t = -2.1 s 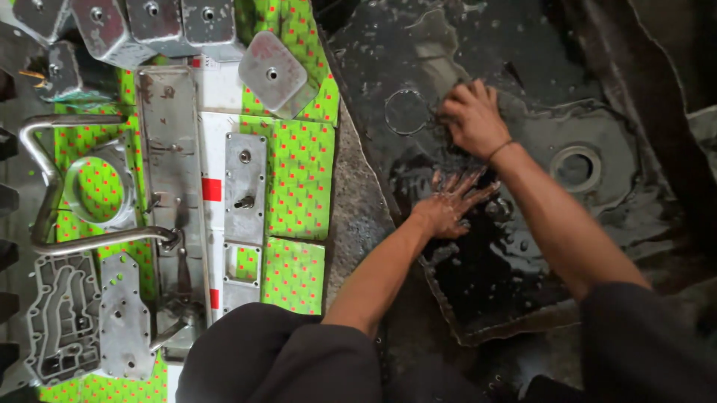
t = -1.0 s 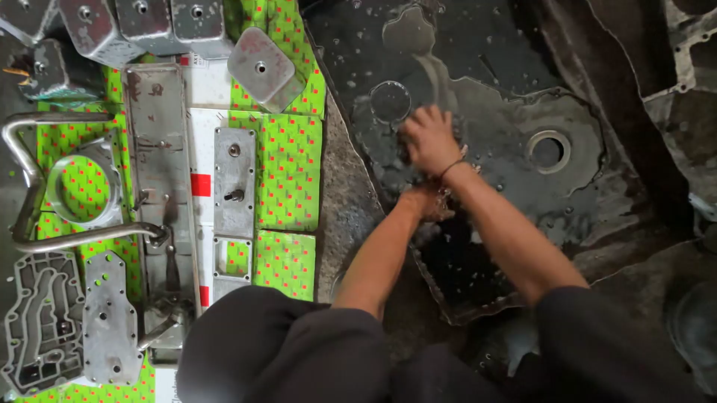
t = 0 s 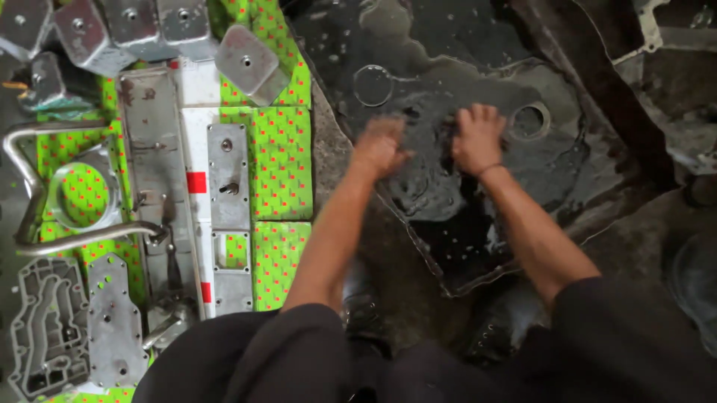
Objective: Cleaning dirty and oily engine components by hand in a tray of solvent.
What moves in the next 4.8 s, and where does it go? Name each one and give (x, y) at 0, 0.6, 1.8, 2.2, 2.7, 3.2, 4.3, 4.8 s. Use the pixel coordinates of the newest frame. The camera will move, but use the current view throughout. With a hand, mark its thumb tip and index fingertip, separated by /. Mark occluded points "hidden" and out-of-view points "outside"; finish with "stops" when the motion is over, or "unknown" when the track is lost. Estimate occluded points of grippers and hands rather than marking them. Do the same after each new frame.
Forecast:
dark steel wool scrubber: (466, 130) (437, 163) (464, 176) (469, 164) (459, 171) (473, 161) stops
left hand: (410, 159)/(403, 117) (377, 130)/(376, 91) (379, 136)/(378, 95) (376, 139)/(379, 101) (376, 139)/(379, 100) (378, 138)/(380, 97) (381, 139)/(383, 95) (384, 139)/(386, 95)
right hand: (454, 137)/(458, 117) (433, 174)/(425, 161) (471, 194)/(452, 184) (450, 162)/(465, 157) (479, 199)/(457, 188) (454, 162)/(476, 145) (464, 169)/(471, 155) (452, 174)/(460, 154)

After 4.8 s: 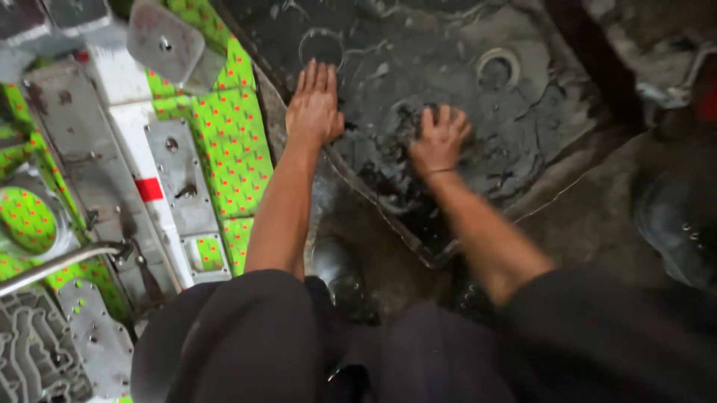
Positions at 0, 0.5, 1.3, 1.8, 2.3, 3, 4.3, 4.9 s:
dark steel wool scrubber: (430, 128) (436, 120) (425, 140) (480, 106) (464, 147) (439, 94) (429, 73) (396, 135)
right hand: (410, 140)/(414, 118) (451, 151)/(424, 136) (423, 133)/(444, 122) (469, 104)/(485, 91) (458, 141)/(477, 124) (429, 105)/(426, 87) (396, 80)/(403, 38) (390, 162)/(368, 132)

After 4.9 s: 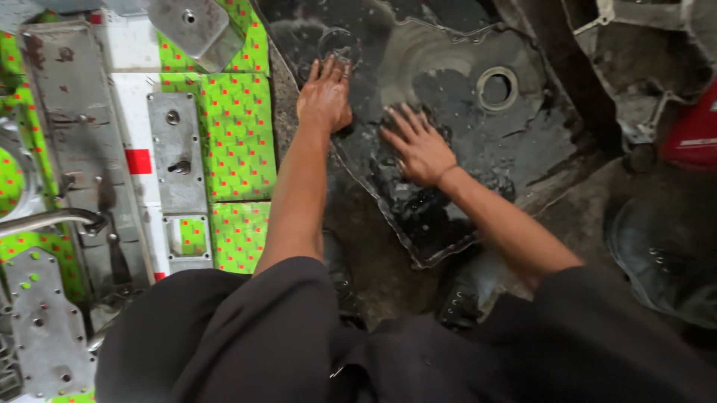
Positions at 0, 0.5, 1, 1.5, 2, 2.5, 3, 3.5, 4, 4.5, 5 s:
dark steel wool scrubber: (410, 137) (404, 112) (412, 104) (386, 99) (374, 97) (383, 113) (420, 136) (423, 119) (460, 158) (469, 127) (428, 108)
right hand: (401, 163)/(383, 130) (382, 117)/(390, 78) (396, 120)/(388, 90) (370, 111)/(367, 83) (364, 129)/(351, 102) (370, 133)/(364, 113) (414, 165)/(395, 136) (411, 136)/(398, 107) (469, 174)/(437, 163) (458, 143)/(450, 112) (412, 120)/(409, 93)

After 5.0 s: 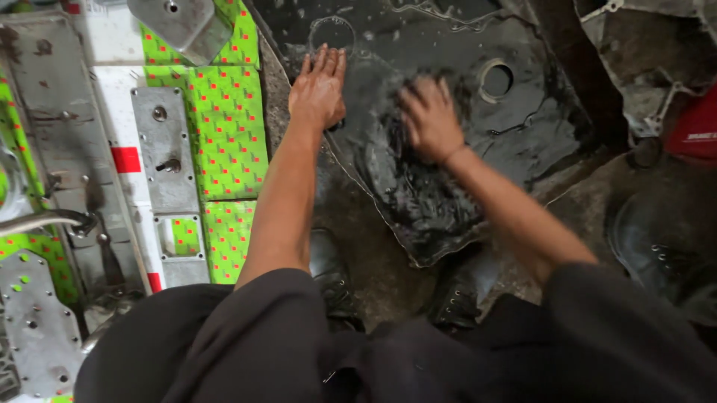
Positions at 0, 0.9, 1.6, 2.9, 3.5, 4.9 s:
dark steel wool scrubber: (423, 105) (401, 51) outside outside outside (377, 24)
right hand: (407, 118)/(404, 90) (385, 61)/(392, 17) outside outside outside (359, 39)/(353, 14)

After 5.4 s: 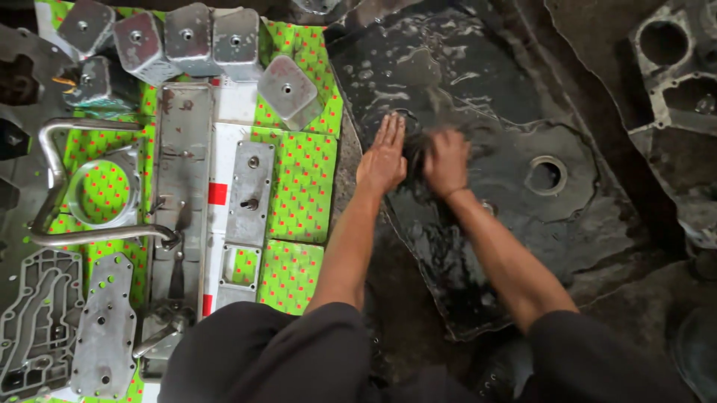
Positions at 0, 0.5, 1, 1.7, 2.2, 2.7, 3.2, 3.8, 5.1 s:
dark steel wool scrubber: (435, 150) (398, 117) (402, 116) (416, 90) (421, 138) (478, 139) (420, 110) (415, 104) (435, 137)
left hand: (399, 157)/(398, 118) (405, 159)/(391, 111) (402, 158)/(390, 107) (401, 153)/(394, 104) (401, 150)/(396, 104) (402, 148)/(400, 102) (406, 144)/(401, 99) stops
right hand: (427, 146)/(427, 134) (386, 130)/(377, 115) (386, 146)/(379, 125) (399, 115)/(396, 97) (427, 157)/(415, 150) (463, 165)/(470, 136) (400, 123)/(399, 105) (398, 121)/(396, 94) (428, 157)/(434, 136)

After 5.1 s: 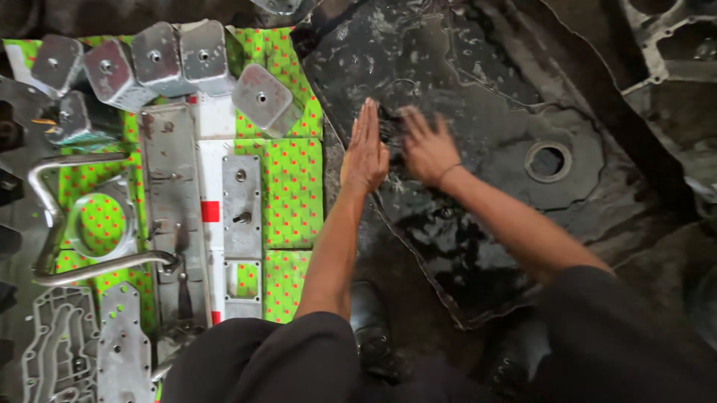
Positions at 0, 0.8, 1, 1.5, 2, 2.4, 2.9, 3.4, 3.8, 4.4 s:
dark steel wool scrubber: (412, 134) (442, 175) (503, 165) (502, 221) (550, 224) (495, 218) (469, 154) (434, 69) (406, 38) hidden
left hand: (382, 145)/(368, 103) (385, 149)/(381, 110) (389, 149)/(388, 115) (391, 149)/(389, 118) (388, 150)/(386, 118) (406, 154)/(401, 125) (443, 133)/(455, 133) (418, 130)/(420, 119) (420, 149)/(416, 147) (447, 187)/(446, 170)
right hand: (409, 156)/(411, 134) (446, 201)/(433, 179) (495, 189)/(489, 165) (501, 227)/(505, 200) (535, 208)/(566, 199) (499, 215)/(503, 198) (466, 148)/(471, 139) (421, 73)/(436, 68) (400, 51)/(410, 42) (508, 151)/(519, 145)

